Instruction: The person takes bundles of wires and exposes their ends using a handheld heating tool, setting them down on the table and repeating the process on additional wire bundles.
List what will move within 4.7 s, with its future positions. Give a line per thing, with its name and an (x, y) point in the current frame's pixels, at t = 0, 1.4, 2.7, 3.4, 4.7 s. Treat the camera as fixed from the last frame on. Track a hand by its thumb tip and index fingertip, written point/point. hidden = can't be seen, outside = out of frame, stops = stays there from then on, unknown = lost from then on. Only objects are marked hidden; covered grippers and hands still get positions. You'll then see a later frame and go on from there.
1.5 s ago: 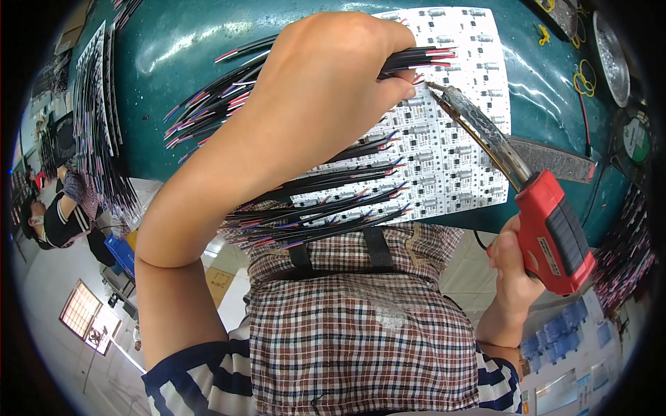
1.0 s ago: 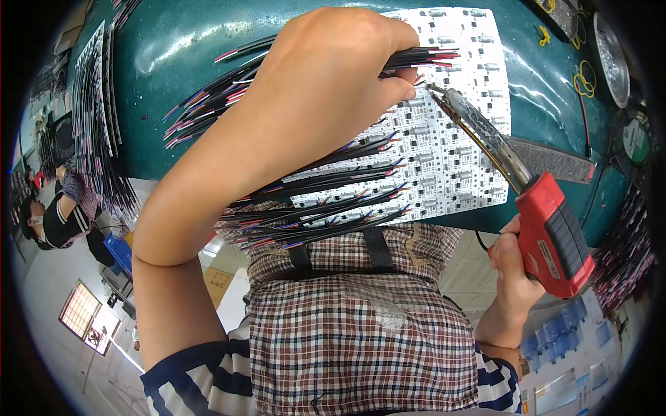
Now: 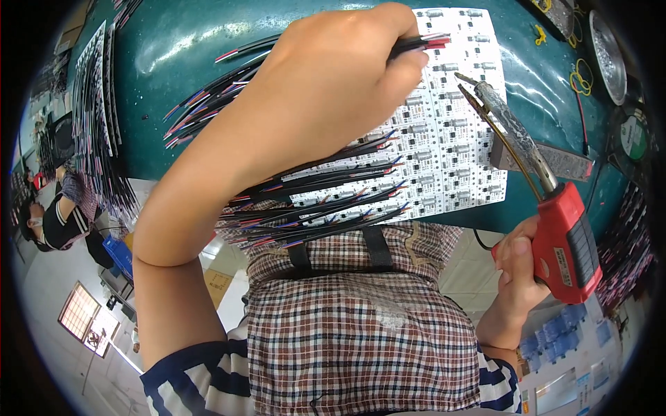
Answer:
red soldering gun: (559, 211) (531, 208) (534, 197) (526, 187) (536, 200)
black wire bundle with red and white ends: (412, 44) (400, 104) (391, 94) (389, 88) (390, 84)
left hand: (421, 61)/(401, 46) (396, 104)/(379, 94) (379, 98)/(366, 87) (381, 94)/(364, 86) (389, 94)/(366, 85)
right hand: (515, 235)/(523, 226) (490, 238)/(503, 219) (494, 230)/(507, 212) (487, 225)/(497, 211) (492, 232)/(504, 216)

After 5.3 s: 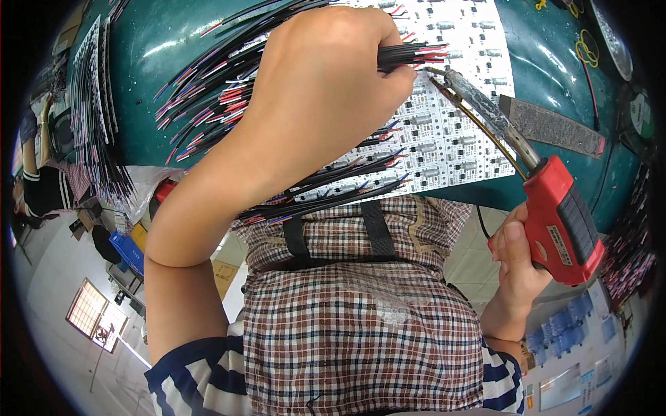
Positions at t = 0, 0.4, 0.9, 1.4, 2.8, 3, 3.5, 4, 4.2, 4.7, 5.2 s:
red soldering gun: (547, 185) (551, 195) (549, 201) (567, 199) (539, 200) (546, 206) (536, 206) (540, 214) (535, 212) (553, 216) (562, 222)
black wire bundle with red and white ends: (402, 55) (401, 52) (403, 52) (395, 43) (407, 100) (406, 100) (409, 90) (410, 84) (409, 82) (409, 84) (403, 25)
left hand: (415, 66)/(384, 61) (413, 65)/(382, 61) (413, 66)/(379, 61) (414, 61)/(390, 41) (393, 99)/(384, 87) (393, 100)/(384, 87) (406, 96)/(389, 84) (406, 96)/(393, 80) (406, 96)/(395, 79) (410, 95)/(397, 76) (413, 38)/(397, 25)
right hand: (499, 226)/(515, 207) (509, 227)/(517, 216) (508, 231)/(517, 218) (522, 227)/(527, 221) (500, 233)/(512, 219) (504, 236)/(514, 222) (501, 235)/(510, 227) (503, 240)/(512, 230) (498, 241)/(509, 231) (515, 237)/(519, 233) (520, 242)/(521, 240)

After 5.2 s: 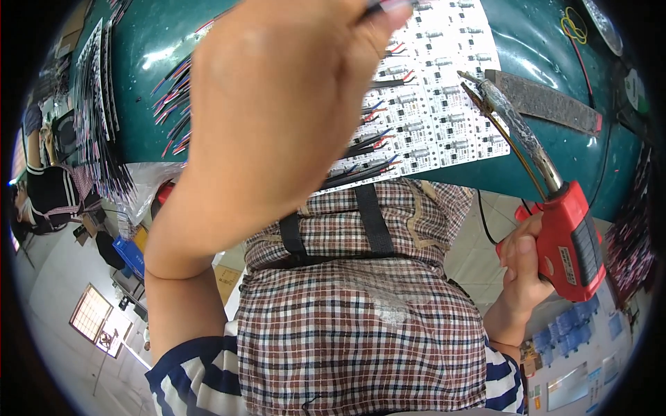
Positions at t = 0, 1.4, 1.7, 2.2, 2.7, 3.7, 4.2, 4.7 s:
red soldering gun: (565, 207) (533, 204) (531, 202) (535, 211) (546, 218) (545, 228) (534, 221) (526, 216)
black wire bundle with red and white ends: (378, 8) (387, 97) (388, 100) (391, 90) (393, 92) (398, 125) (394, 122) (395, 121)
left hand: (388, 20)/(373, 10) (390, 103)/(373, 89) (391, 103)/(375, 90) (395, 98)/(379, 85) (397, 100)/(377, 90) (409, 122)/(396, 111) (397, 121)/(385, 114) (400, 120)/(384, 114)
right hand: (523, 231)/(524, 229) (495, 236)/(509, 218) (495, 235)/(508, 221) (496, 242)/(511, 225) (503, 242)/(511, 237) (509, 253)/(515, 239) (497, 250)/(507, 231) (491, 246)/(507, 222)

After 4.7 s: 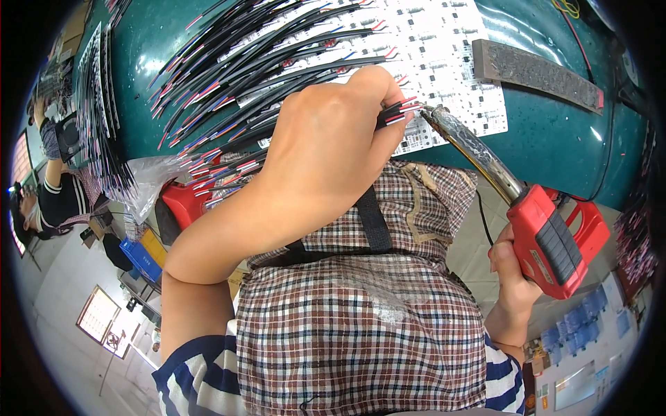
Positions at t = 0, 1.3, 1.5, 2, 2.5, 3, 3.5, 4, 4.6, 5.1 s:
red soldering gun: (532, 211) (541, 219) (537, 216) (541, 212) (536, 212) (556, 217) (564, 221) (536, 232) stops
black wire bundle with red and white ends: (391, 113) (397, 107) (398, 111) (392, 101) (390, 94) (392, 94) (372, 22) (398, 136) (399, 136) (399, 125)
left hand: (397, 113)/(380, 107) (405, 114)/(393, 101) (404, 112)/(391, 102) (399, 103)/(386, 93) (399, 103)/(389, 87) (402, 105)/(391, 89) (365, 42)/(360, 29) (400, 133)/(391, 121) (404, 134)/(391, 122) (407, 125)/(389, 116)
right hand: (496, 243)/(512, 218) (502, 248)/(514, 229) (498, 247)/(513, 226) (502, 243)/(515, 222) (497, 245)/(517, 218) (507, 249)/(519, 230) (520, 246)/(523, 239) (497, 259)/(509, 239) (500, 258)/(516, 232) (499, 259)/(519, 229)

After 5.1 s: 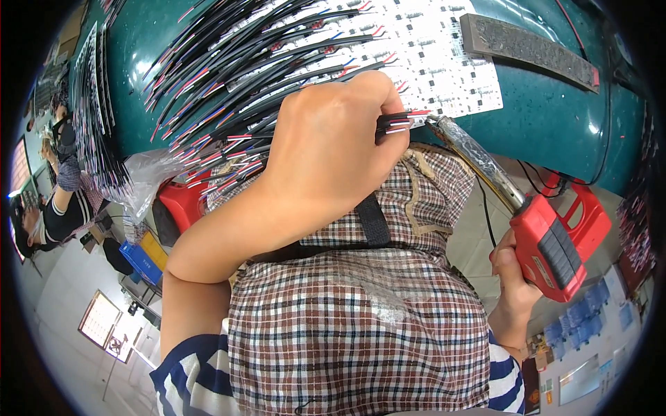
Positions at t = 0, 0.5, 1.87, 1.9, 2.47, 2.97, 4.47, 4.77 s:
red soldering gun: (534, 218) (538, 220) (559, 197) (562, 196) (584, 188) (600, 170) (559, 67) (570, 66)
left hand: (401, 121)/(383, 113) (403, 121)/(386, 110) outside outside outside unknown
right hand: (496, 250)/(515, 221) (498, 252)/(514, 226) (528, 221)/(531, 212) (527, 221)/(531, 210) (539, 211)/(546, 200) (556, 191)/(556, 192) (520, 132)/(535, 102) (528, 130)/(542, 97)

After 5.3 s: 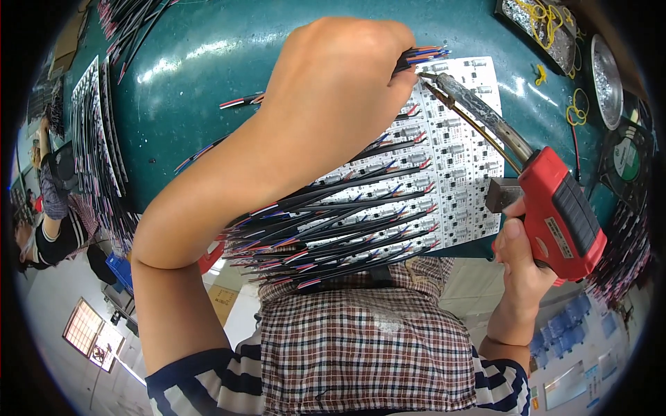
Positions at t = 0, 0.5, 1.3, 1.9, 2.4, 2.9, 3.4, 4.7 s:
red soldering gun: (543, 176) (550, 176) (597, 195) (560, 154) (513, 146) (561, 207) (514, 214) (510, 207)
black wire bundle with blue and orange ends: (415, 57) (421, 60) (412, 49) (305, 172) (253, 185) (340, 84) (343, 88) (355, 94)
white circuit board panel: (393, 161) (393, 161) (393, 161) (391, 145) (340, 157) (337, 171) stops
gray metal bar: (510, 193) (510, 193) (510, 193) (530, 184) (493, 181) (504, 188) stops
left hand: (410, 74)/(395, 57) (407, 75)/(387, 64) (399, 66)/(376, 61) (402, 197)/(426, 174) (340, 204)/(371, 185) (344, 98)/(331, 78) (353, 105)/(335, 83) (342, 104)/(333, 94)
right hand: (497, 226)/(515, 199) (501, 223)/(515, 201) (546, 222)/(562, 200) (524, 193)/(540, 167) (496, 188)/(517, 167) (486, 265)/(517, 212) (460, 258)/(480, 226) (464, 243)/(478, 226)

